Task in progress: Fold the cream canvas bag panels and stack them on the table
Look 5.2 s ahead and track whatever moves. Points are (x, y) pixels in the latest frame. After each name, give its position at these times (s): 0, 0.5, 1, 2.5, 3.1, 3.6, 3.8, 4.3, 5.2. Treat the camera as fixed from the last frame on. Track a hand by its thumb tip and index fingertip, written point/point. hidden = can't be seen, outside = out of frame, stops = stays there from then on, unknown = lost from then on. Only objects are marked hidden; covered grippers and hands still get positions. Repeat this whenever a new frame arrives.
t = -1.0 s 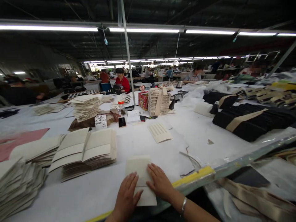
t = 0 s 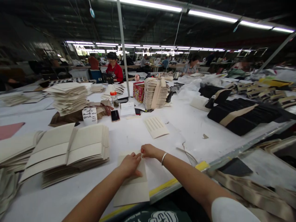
bunch of cream strips: hidden hidden (148, 186) hidden hidden hidden hidden hidden (140, 168)
left hand: (141, 176)/(141, 160) (142, 174)/(142, 158) (141, 178)/(141, 157) (137, 154)/(141, 147) (134, 168)/(136, 158) (135, 176)/(136, 160) (134, 179)/(136, 158) (133, 180)/(137, 160) (132, 154)/(136, 150)
right hand: (144, 157)/(142, 154) (143, 158)/(143, 157) (154, 209)/(152, 212) (142, 155)/(141, 158) (142, 154)/(141, 157) (137, 157)/(137, 158) (138, 160)/(137, 160) (137, 210)/(136, 213) (137, 153)/(138, 155)

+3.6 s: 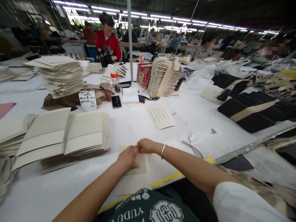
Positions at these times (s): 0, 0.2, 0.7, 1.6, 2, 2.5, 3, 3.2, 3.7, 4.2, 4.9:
cream canvas panel: (133, 170) (133, 172) (133, 171) (133, 169) (133, 171) (132, 172) (132, 175) (133, 176) (131, 175) (134, 170) (133, 173)
bunch of cream strips: hidden hidden hidden (144, 166) (142, 166) (141, 164) (143, 164) (144, 168) (138, 195) (182, 151) (186, 141)
left hand: (137, 169)/(139, 153) (137, 172)/(139, 150) (135, 173)/(140, 153) (135, 146)/(139, 142) (134, 148)/(138, 140) (130, 165)/(132, 157) (131, 168)/(134, 154) (130, 176)/(134, 153) (132, 174)/(138, 159) (126, 160)/(131, 149) (128, 149)/(130, 148)
right hand: (141, 150)/(140, 150) (141, 154)/(140, 153) (142, 210)/(141, 213) (140, 146)/(141, 147) (139, 146)/(140, 148) (140, 147)/(140, 147) (135, 153)/(135, 153) (134, 153)/(134, 153) (134, 193)/(133, 194) (179, 134)/(181, 137) (133, 148)/(134, 154)

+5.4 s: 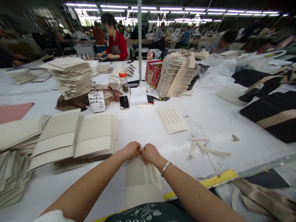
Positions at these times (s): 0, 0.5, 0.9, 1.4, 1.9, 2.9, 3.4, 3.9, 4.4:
cream canvas panel: (142, 180) (141, 179) (141, 181) (141, 179) (145, 177) (147, 181) (149, 176) (149, 181) (147, 178)
bunch of cream strips: hidden hidden (134, 167) (134, 201) (140, 175) (141, 178) outside (138, 181) (136, 172)
left hand: (137, 153)/(139, 153) (133, 174)/(135, 161) (134, 177)/(136, 156) (131, 175)/(134, 158) (130, 152)/(134, 144) (130, 173)/(132, 162) (131, 185)/(132, 160) (126, 163)/(128, 162) (127, 155)/(130, 152)
right hand: (141, 153)/(142, 160) (140, 153)/(138, 149) (138, 163)/(137, 162) (142, 185)/(139, 185) (137, 152)/(139, 153) (133, 157)/(133, 156) (140, 207)/(140, 209) (133, 155)/(136, 157) (133, 155)/(135, 155)

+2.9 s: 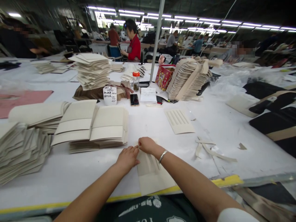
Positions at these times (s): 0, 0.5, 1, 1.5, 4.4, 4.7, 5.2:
cream canvas panel: (153, 171) (155, 166) (154, 171) (153, 167) (184, 115) (179, 119) (177, 120)
bunch of cream strips: (151, 163) (146, 204) (148, 165) (146, 158) (227, 150) stops
left hand: (137, 162)/(139, 152) (138, 172)/(139, 150) (134, 152)/(136, 151) (136, 146)/(139, 143) unknown
right hand: (141, 148)/(140, 147) (147, 190)/(146, 192) (141, 146)/(143, 149) (140, 146)/(142, 147) (199, 118)/(192, 114) (188, 131)/(182, 125) (180, 136)/(174, 128)

